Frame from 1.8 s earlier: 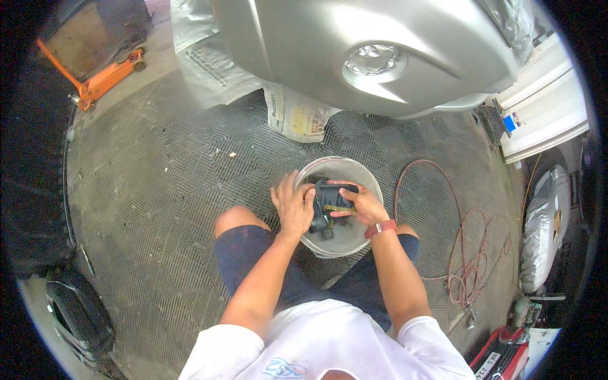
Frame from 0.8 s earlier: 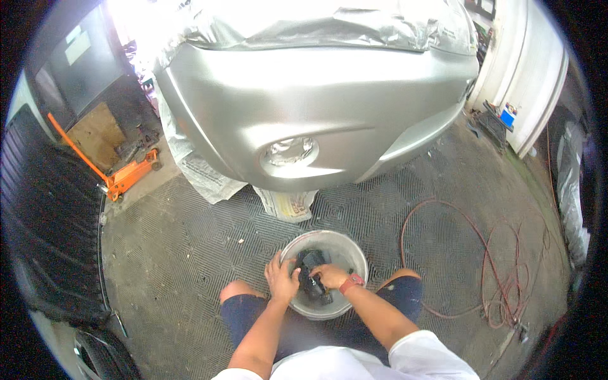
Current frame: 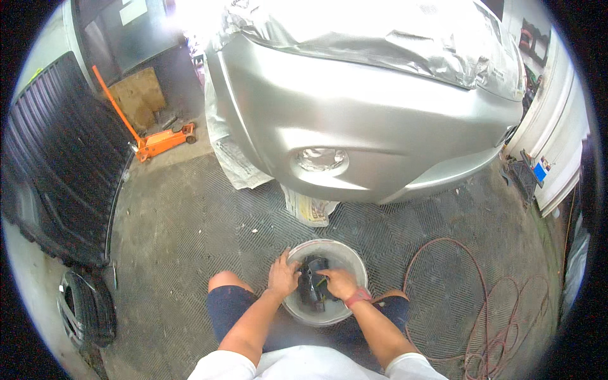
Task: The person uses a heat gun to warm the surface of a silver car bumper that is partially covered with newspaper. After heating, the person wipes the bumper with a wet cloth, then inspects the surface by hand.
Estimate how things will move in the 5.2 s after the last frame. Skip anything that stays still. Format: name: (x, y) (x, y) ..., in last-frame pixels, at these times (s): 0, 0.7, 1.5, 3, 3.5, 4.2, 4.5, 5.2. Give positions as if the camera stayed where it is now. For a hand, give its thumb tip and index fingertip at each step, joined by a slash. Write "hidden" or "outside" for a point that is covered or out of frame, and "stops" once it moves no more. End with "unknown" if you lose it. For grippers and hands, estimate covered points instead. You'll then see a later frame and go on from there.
dark sandpaper-wrapped sanding sponge: (325, 284) (330, 114) (429, 118) (464, 117) (333, 102) (261, 53) (255, 56) (258, 58)
left hand: (298, 275)/(299, 266) (295, 268)/(296, 259) (305, 268)/(306, 261) (301, 268)/(302, 261) (301, 265)/(302, 258) (312, 267)/(313, 261) stops
right hand: (322, 275)/(319, 271) (330, 160)/(306, 126) (410, 147)/(404, 107) (438, 122)/(460, 97) (320, 132)/(311, 87) (260, 81)/(248, 48) (254, 79)/(244, 43) (261, 77)/(253, 44)

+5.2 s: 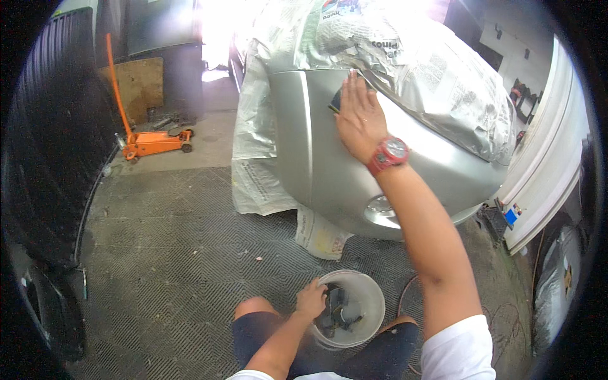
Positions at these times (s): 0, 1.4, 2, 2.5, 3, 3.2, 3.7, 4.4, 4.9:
dark sandpaper-wrapped sanding sponge: (348, 97) (346, 107) (359, 120) (349, 97) (305, 79) (337, 118) (301, 83) (335, 204) (366, 166)
left hand: (325, 298)/(325, 290) (368, 106)/(338, 84) (378, 123)/(354, 98) (372, 99)/(345, 81) (324, 71)/(301, 63) (353, 116)/(327, 97) (320, 80)/(300, 73) (348, 204)/(326, 180) (390, 180)/(369, 145)
right hand: (343, 115)/(348, 82) (361, 297)/(374, 286) (362, 300)/(375, 288) (361, 299)/(373, 288) (358, 299)/(370, 287) (364, 299)/(376, 288) (361, 301)/(374, 288) (364, 299)/(377, 287) (366, 298)/(378, 287)

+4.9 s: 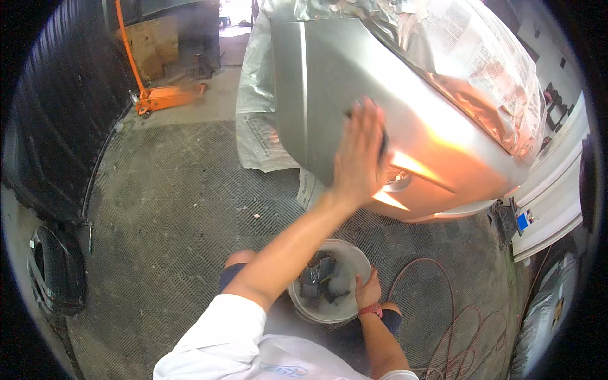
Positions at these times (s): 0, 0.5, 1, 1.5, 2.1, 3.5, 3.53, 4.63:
dark sandpaper-wrapped sanding sponge: (368, 131) (324, 84) (296, 42) (287, 35) (284, 85) (288, 154) (288, 158) (305, 107)
left hand: (394, 152)/(374, 108) (346, 96)/(320, 73) (319, 51)/(303, 31) (308, 37)/(288, 23) (288, 74)/(277, 74) (288, 144)/(279, 141) (286, 144)/(279, 142) (321, 110)/(312, 81)
right hand: (359, 275)/(373, 266) (378, 242)/(401, 218) (383, 164)/(396, 111) (391, 160)/(402, 115) (395, 166)/(406, 120) (393, 153)/(402, 110) (392, 152)/(401, 109) (397, 155)/(405, 113)

